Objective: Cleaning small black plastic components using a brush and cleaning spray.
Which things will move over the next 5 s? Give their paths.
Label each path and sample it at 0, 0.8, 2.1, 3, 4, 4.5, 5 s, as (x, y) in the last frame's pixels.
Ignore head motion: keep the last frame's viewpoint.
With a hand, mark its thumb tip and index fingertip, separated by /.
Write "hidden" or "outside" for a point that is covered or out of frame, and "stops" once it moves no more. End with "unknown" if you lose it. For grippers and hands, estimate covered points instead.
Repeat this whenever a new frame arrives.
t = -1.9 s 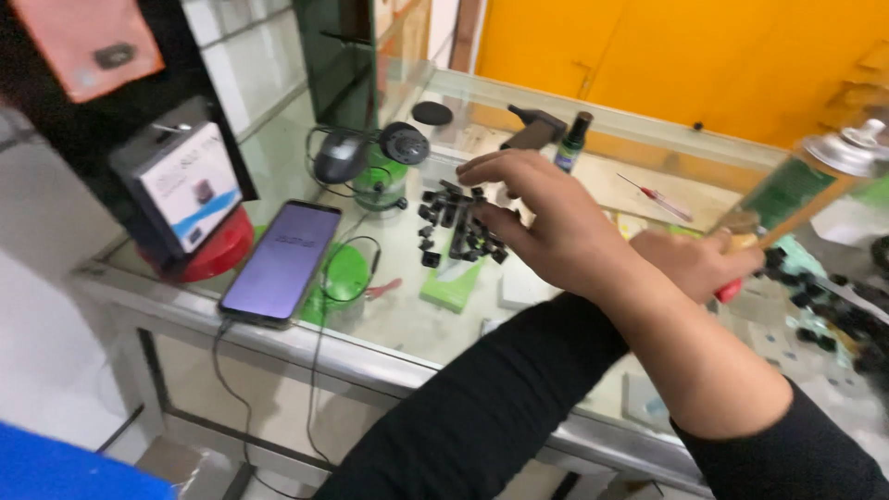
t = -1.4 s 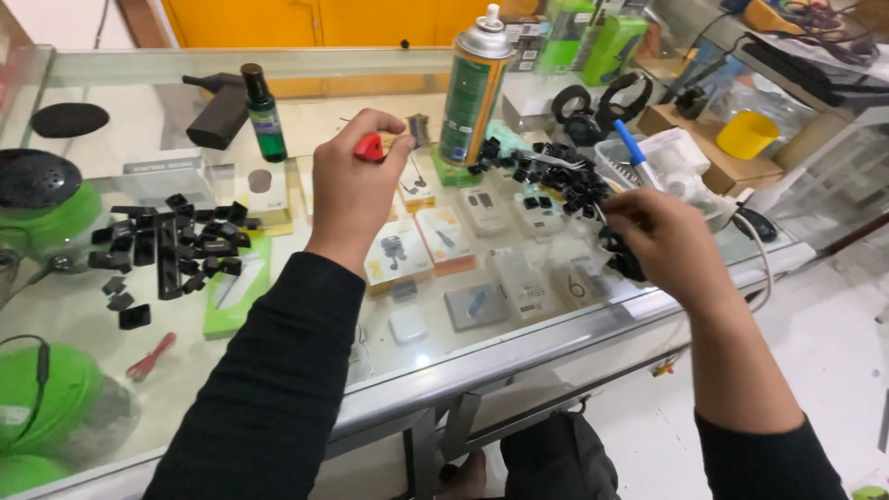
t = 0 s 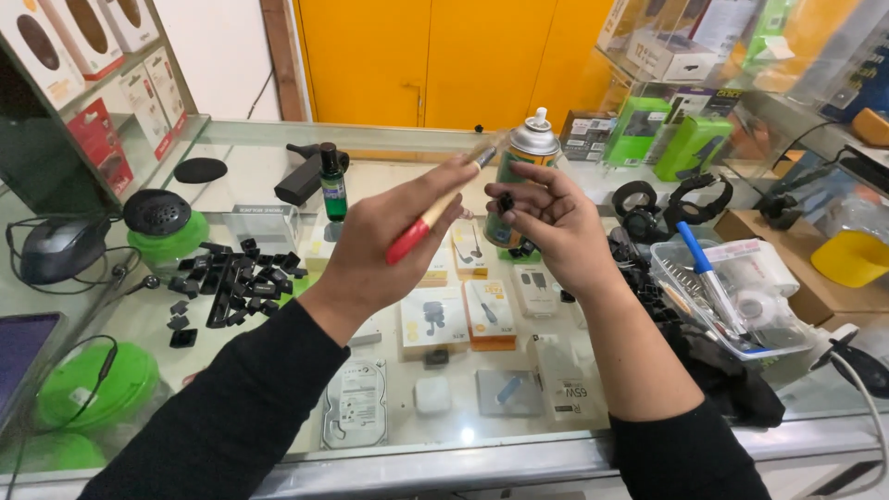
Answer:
wooden paintbrush with red handle tip: (444, 203) (423, 259) (405, 263) (408, 264) (412, 261) (410, 261) (423, 276)
small black keycap: (504, 203) (502, 226) (491, 214) (488, 224) (487, 229) stops
left hand: (458, 206)/(481, 170) (447, 248)/(461, 233) (425, 243)/(444, 233) (433, 244)/(447, 235) (437, 239)/(449, 236) (442, 240)/(456, 238) (468, 261)/(473, 256)
right hand: (502, 219)/(512, 165) (504, 232)/(499, 184) (498, 225)/(491, 202) (495, 236)/(489, 213) (493, 241)/(485, 222) stops

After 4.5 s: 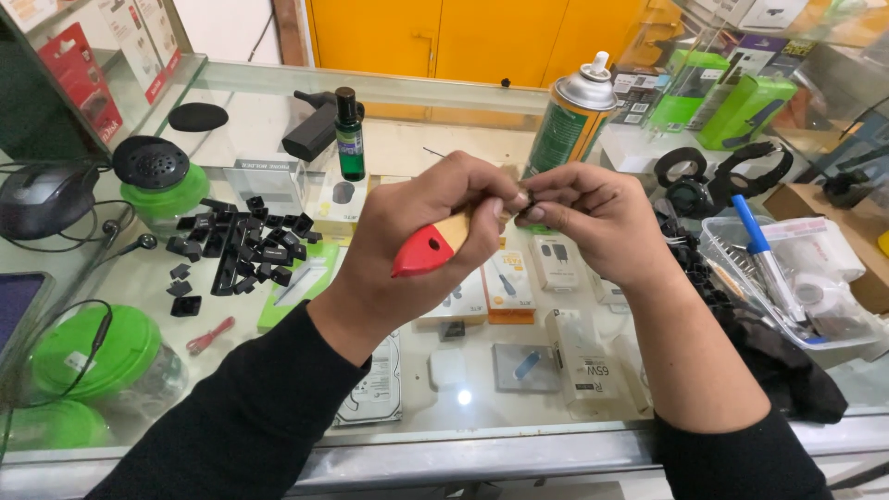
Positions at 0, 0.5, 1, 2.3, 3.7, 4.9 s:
wooden paintbrush with red handle tip: (456, 229) (469, 248) (467, 244) (445, 214) (469, 256) (480, 201)
left hand: (497, 205)/(515, 203) (527, 231)/(531, 226) (513, 215)/(512, 232) (492, 190)/(486, 212) (507, 223)/(516, 234) (471, 204)/(465, 211)
right hand: (532, 210)/(524, 190) (537, 207)/(529, 188) (535, 212)/(524, 194) (532, 213)/(521, 195) (539, 218)/(529, 196) (537, 219)/(543, 192)

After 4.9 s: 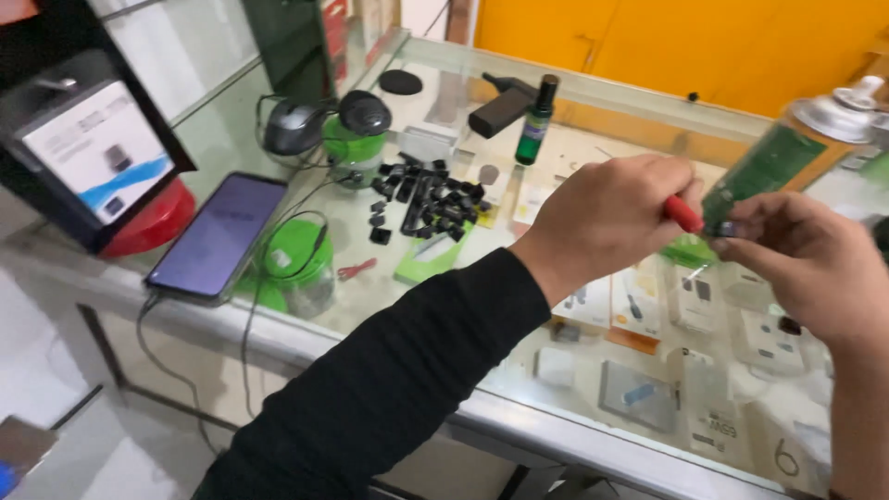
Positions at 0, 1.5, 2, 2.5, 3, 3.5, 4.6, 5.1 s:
wooden paintbrush with red handle tip: (686, 211) (666, 272) (663, 257) (696, 285) (702, 285) (700, 278) (708, 280) (712, 289)
small black keycap: hidden hidden (861, 342) (764, 256) (739, 247) (749, 248) (757, 248) (764, 247)
left hand: (672, 212)/(668, 218) (666, 262)/(701, 247) (641, 267)/(687, 244) (704, 293)/(739, 252) (726, 282)/(770, 245) (727, 278)/(766, 236) (736, 279)/(780, 230) (734, 291)/(774, 249)
right hand: (715, 246)/(733, 220) outside/(877, 372) (847, 357)/(865, 349) (785, 258)/(766, 238) (738, 249)/(726, 233) (755, 251)/(752, 247) (759, 251)/(750, 236) (767, 247)/(757, 232)

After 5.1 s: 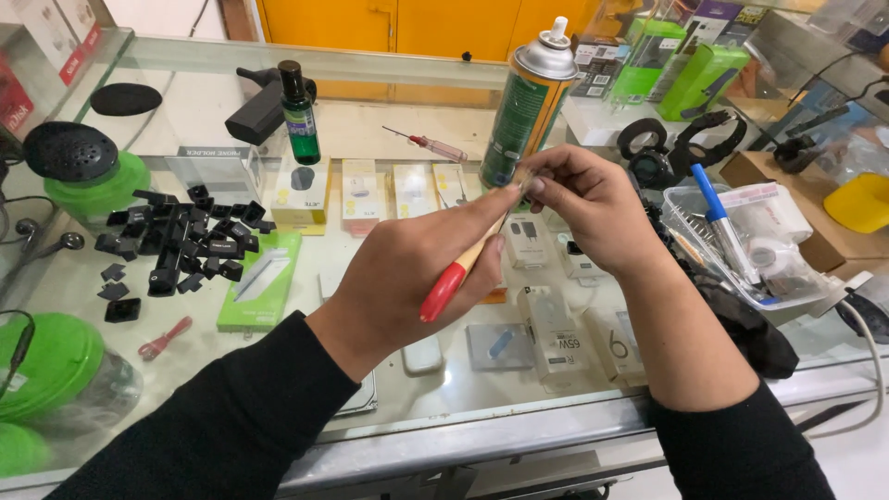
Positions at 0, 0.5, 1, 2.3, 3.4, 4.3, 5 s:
wooden paintbrush with red handle tip: (478, 246) (479, 248) (474, 241) (460, 232) (460, 245) (472, 243) (473, 250)
left hand: (495, 241)/(514, 191) (500, 245)/(520, 193) (496, 234)/(514, 179) (483, 226)/(494, 176) (480, 238)/(501, 194) (486, 242)/(506, 198) (494, 244)/(505, 207)
right hand: (531, 184)/(522, 172) (531, 187)/(524, 177) (527, 191)/(523, 176) (534, 189)/(529, 176) (536, 194)/(531, 179) (531, 197)/(522, 172) (521, 209)/(522, 182)

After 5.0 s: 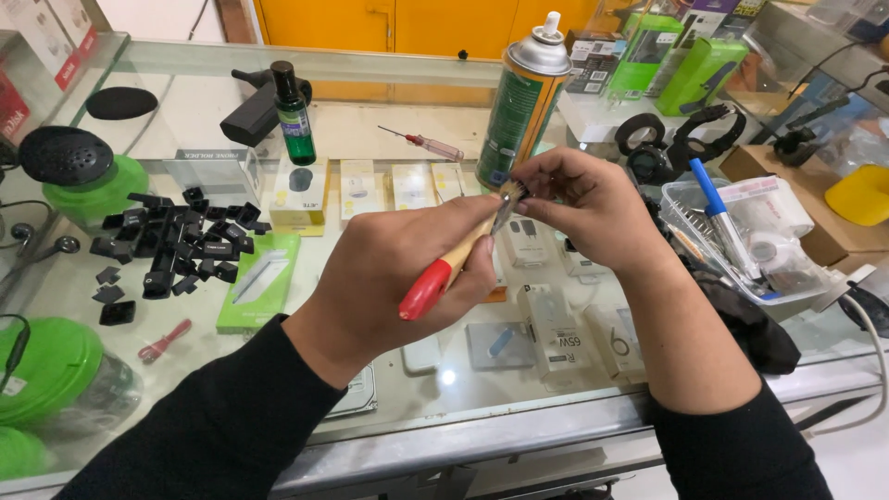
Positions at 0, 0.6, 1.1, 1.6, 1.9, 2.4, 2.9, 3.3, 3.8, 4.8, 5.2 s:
wooden paintbrush with red handle tip: (464, 247) (471, 250) (471, 249) (473, 251) (481, 239) (474, 213) (493, 213) (483, 198) (457, 216) (428, 205) (411, 215)
small black keycap: (520, 192) (515, 196) (515, 199) (512, 200) (516, 198) (522, 196) (517, 138) hidden hidden hidden hidden
small black keycap: hidden hidden hidden hidden hidden hidden hidden hidden hidden (513, 180) (477, 198)
left hand: (485, 240)/(496, 204) (483, 255)/(510, 209) (490, 251)/(508, 217) (486, 251)/(504, 212) (488, 246)/(504, 202) (481, 231)/(498, 204) (487, 208)/(505, 187) (460, 203)/(473, 197) (455, 214)/(468, 211) (444, 209)/(462, 159) (429, 208)/(452, 185)
right hand: (515, 206)/(516, 179) (519, 206)/(511, 184) (517, 210)/(510, 190) (515, 209)/(507, 198) (523, 211)/(521, 195) (522, 209)/(522, 191) (489, 162)/(481, 125) (188, 248)/(168, 236) (527, 170)/(499, 133) (523, 197)/(511, 166) (485, 211)/(471, 186)

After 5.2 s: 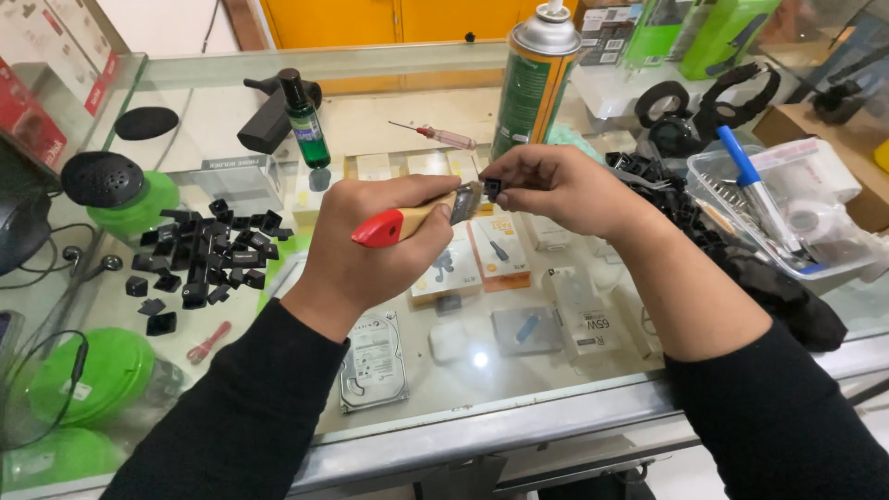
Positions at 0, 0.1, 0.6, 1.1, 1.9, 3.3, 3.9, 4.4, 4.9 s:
wooden paintbrush with red handle tip: (424, 214) (431, 220) (441, 222) (443, 224) (427, 216) (448, 223) (426, 197) (451, 224) (454, 229)
left hand: (441, 205)/(463, 180) (448, 212)/(473, 184) (460, 215)/(480, 191) (461, 218)/(482, 193) (448, 207)/(469, 179) (460, 216)/(486, 186) (442, 196)/(464, 164) (460, 218)/(489, 192) (464, 221)/(492, 194)

